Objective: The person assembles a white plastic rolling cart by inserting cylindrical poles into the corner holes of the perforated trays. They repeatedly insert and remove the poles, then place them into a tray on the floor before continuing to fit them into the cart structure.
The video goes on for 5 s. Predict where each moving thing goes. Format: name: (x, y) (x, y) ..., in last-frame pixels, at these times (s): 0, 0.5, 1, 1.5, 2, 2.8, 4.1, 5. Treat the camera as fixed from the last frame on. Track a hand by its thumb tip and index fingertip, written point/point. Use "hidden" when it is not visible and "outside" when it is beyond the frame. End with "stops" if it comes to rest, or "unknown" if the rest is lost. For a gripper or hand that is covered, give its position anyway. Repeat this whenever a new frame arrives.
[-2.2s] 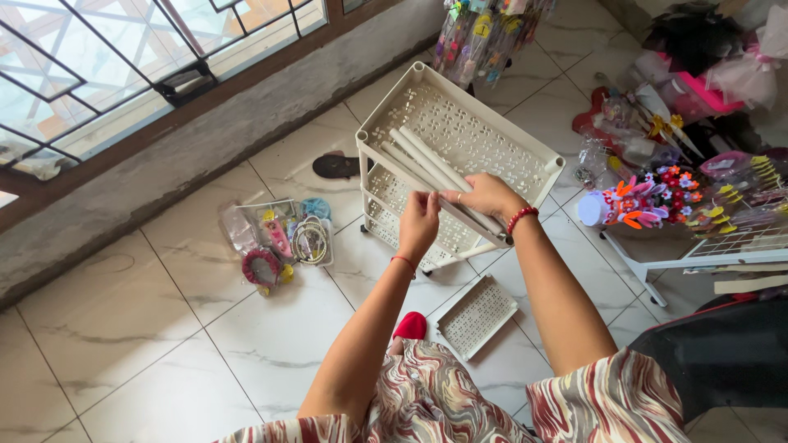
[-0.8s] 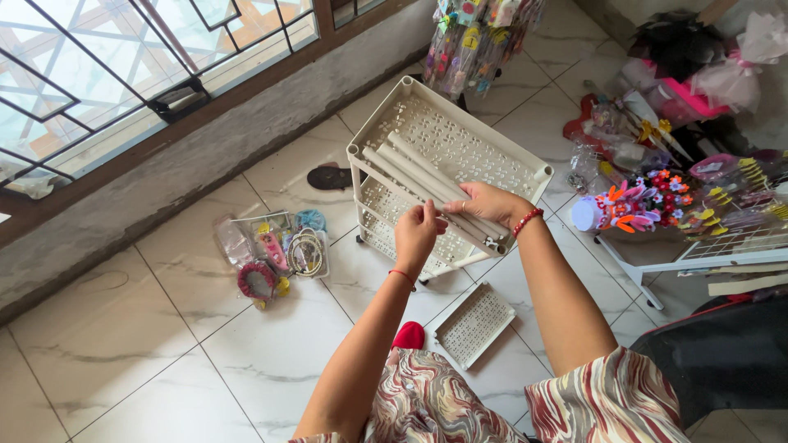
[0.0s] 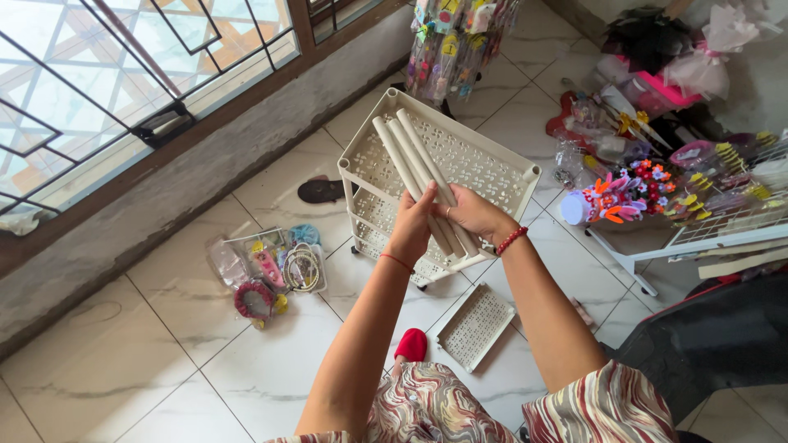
bundle of white plastic poles: (426, 182) (433, 184) (446, 213) (487, 269) (553, 349) (607, 419) (541, 378) (523, 372)
left hand: (430, 185)/(432, 184) (430, 192)/(436, 190) (444, 215)/(452, 217) (483, 272)/(491, 273) (546, 349)/(553, 353) (597, 415)/(596, 416) (521, 379)/(521, 377) (503, 375)/(499, 370)
right hand: (432, 204)/(430, 198) (444, 206)/(432, 202) (454, 235)/(444, 233) (483, 299)/(478, 283) (536, 377)/(534, 355) (582, 436)/(582, 414) (523, 386)/(523, 381) (505, 381)/(505, 377)

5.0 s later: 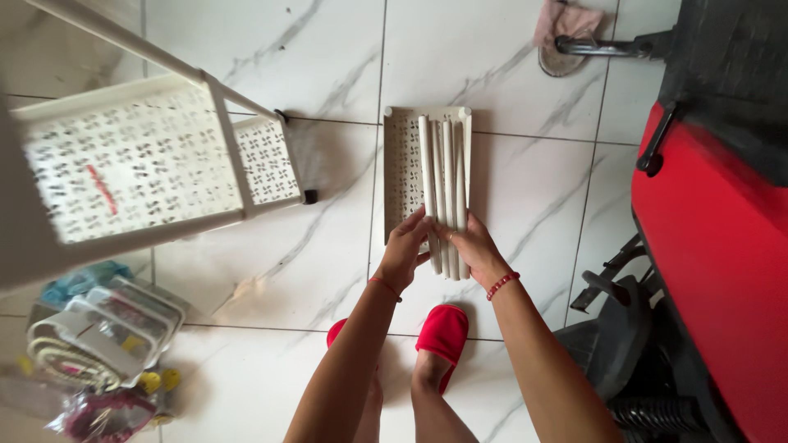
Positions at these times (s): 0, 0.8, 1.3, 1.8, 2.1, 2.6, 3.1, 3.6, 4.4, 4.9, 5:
bundle of white plastic poles: (446, 197) (434, 191) (432, 182) (426, 187) (426, 182) (422, 180) (395, 181) stops
left hand: (428, 219)/(427, 207) (422, 222)/(418, 206) (420, 216)/(414, 199) (419, 215)/(403, 203) (423, 222)/(410, 199) (426, 231)/(427, 210) (423, 236)/(423, 215) (430, 231)/(431, 207) (434, 250)/(428, 210) (405, 267)/(381, 215) (390, 268)/(361, 211)
right hand: (438, 224)/(439, 213) (430, 220)/(431, 209) (425, 213)/(425, 204) (423, 221)/(423, 217) (425, 222)/(430, 211) (429, 227)/(442, 205) (434, 229)/(446, 213) (434, 225)/(449, 204) (436, 237)/(456, 201) (406, 250)/(422, 198) (395, 248)/(409, 190)

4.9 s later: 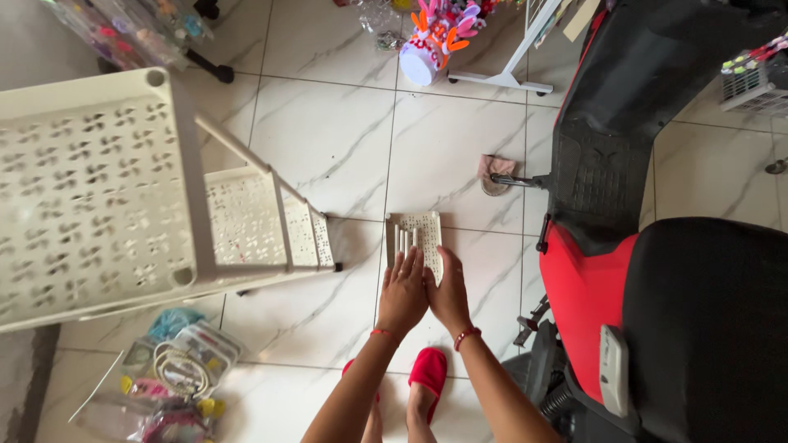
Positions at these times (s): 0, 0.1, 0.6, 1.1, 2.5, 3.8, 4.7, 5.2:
white plastic rolling cart with perforated trays: (123, 209) (123, 209) (123, 209) (123, 209) (123, 209) (238, 132) (237, 134) (240, 140)
left hand: (426, 275)/(419, 250) (421, 271)/(413, 243) (401, 258)/(393, 231) (374, 239)/(366, 215) (330, 200)/(328, 186) (343, 172)/(325, 169) (341, 203)/(324, 185) (353, 168)/(352, 170)
right hand: (427, 270)/(440, 246) (423, 264)/(436, 239) (407, 244)/(415, 217) (391, 228)/(396, 200) (353, 183)/(360, 156) (339, 175)/(344, 177) (332, 178)/(326, 174) (314, 179)/(324, 132)

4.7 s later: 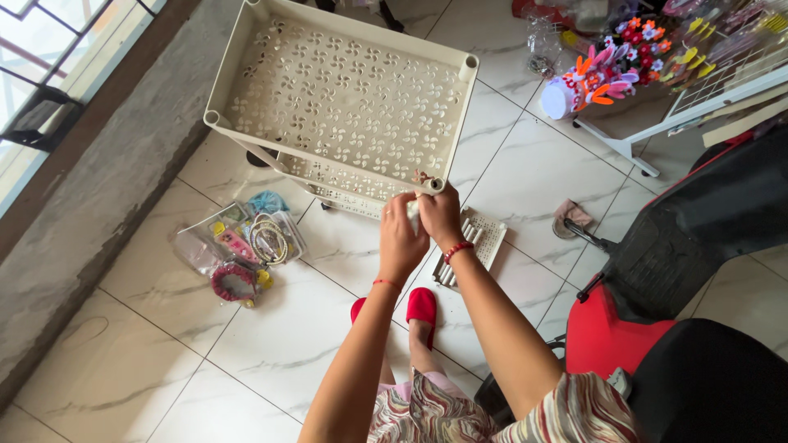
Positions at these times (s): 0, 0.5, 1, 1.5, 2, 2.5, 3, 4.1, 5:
white plastic rolling cart with perforated trays: (345, 108) (341, 115) (339, 121) (338, 124) (343, 115) (343, 125) stops
left hand: (421, 216)/(412, 193) (446, 185)/(442, 185) (449, 180)/(445, 183) (422, 187)/(420, 192) (414, 195)/(409, 194) (414, 196)/(413, 202) (413, 195)/(415, 207) (417, 202)/(414, 208) (404, 195)/(409, 201)
right hand: (420, 187)/(414, 180) (421, 190)/(454, 148) (400, 195)/(418, 188) (371, 204)/(388, 203) (358, 203)/(377, 204) (358, 209)/(383, 207) (359, 209)/(386, 212) stops

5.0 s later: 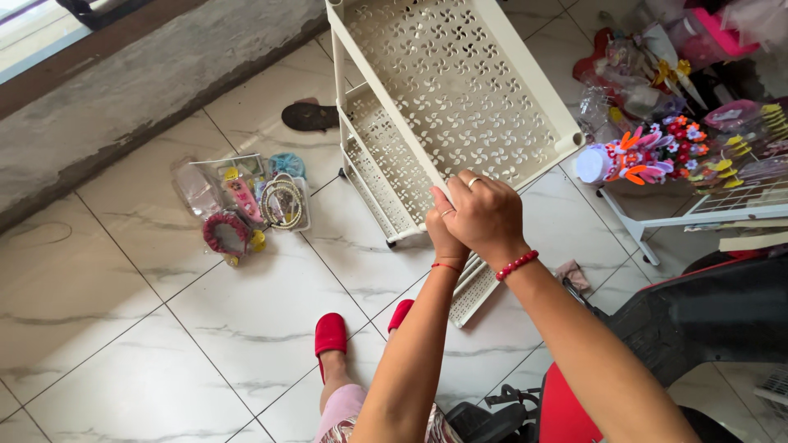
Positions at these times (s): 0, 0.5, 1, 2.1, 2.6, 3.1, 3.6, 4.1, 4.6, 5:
white plastic rolling cart with perforated trays: (446, 101) (448, 103) (449, 104) (447, 99) (447, 94) (439, 97) (450, 104) (452, 104) (460, 106) (470, 112)
left hand: (461, 194)/(461, 203) (474, 209)/(467, 216) (475, 210)/(467, 217) (465, 212)/(465, 215) (463, 214)/(466, 202) (448, 215)/(449, 200) (487, 217)/(485, 202) (501, 216)/(499, 205) (497, 224)/(500, 211) (460, 200)/(461, 179)
right hand: (436, 190)/(460, 199) (439, 195)/(463, 204) (440, 197)/(464, 205) (471, 208)/(477, 197) (453, 208)/(465, 177) (444, 200)/(450, 174) (487, 205)/(489, 183) (501, 204)/(504, 184) (490, 199)/(498, 184) (469, 187)/(478, 170)

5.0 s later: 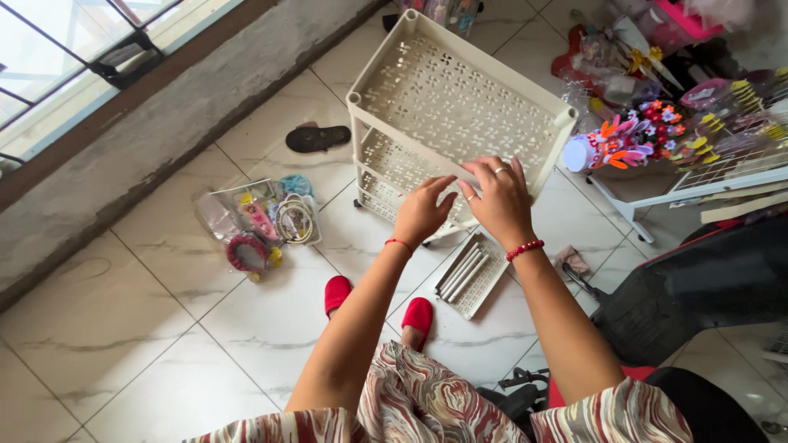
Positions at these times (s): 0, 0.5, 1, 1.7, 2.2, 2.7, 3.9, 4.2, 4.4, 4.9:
white plastic rolling cart with perforated trays: (453, 119) (476, 124) (489, 129) (502, 144) (505, 150) (510, 152) (508, 140) (505, 136) stops
left hand: (454, 196)/(453, 177) (417, 172)/(416, 155) (394, 148)/(376, 134) (419, 145)/(415, 141) (419, 151)/(422, 140) (420, 153)/(415, 166) (425, 164)/(420, 163) (421, 154)/(412, 152) (422, 159)/(408, 165) (422, 167)/(410, 171)
right hand: (460, 183)/(465, 167) (434, 161)/(437, 140) (409, 150)/(413, 129) (387, 138)/(418, 134) (388, 134)/(417, 142) (401, 135)/(420, 144) (395, 135)/(416, 142) (398, 130)/(415, 138) (395, 131)/(413, 140) (395, 141)/(414, 144)

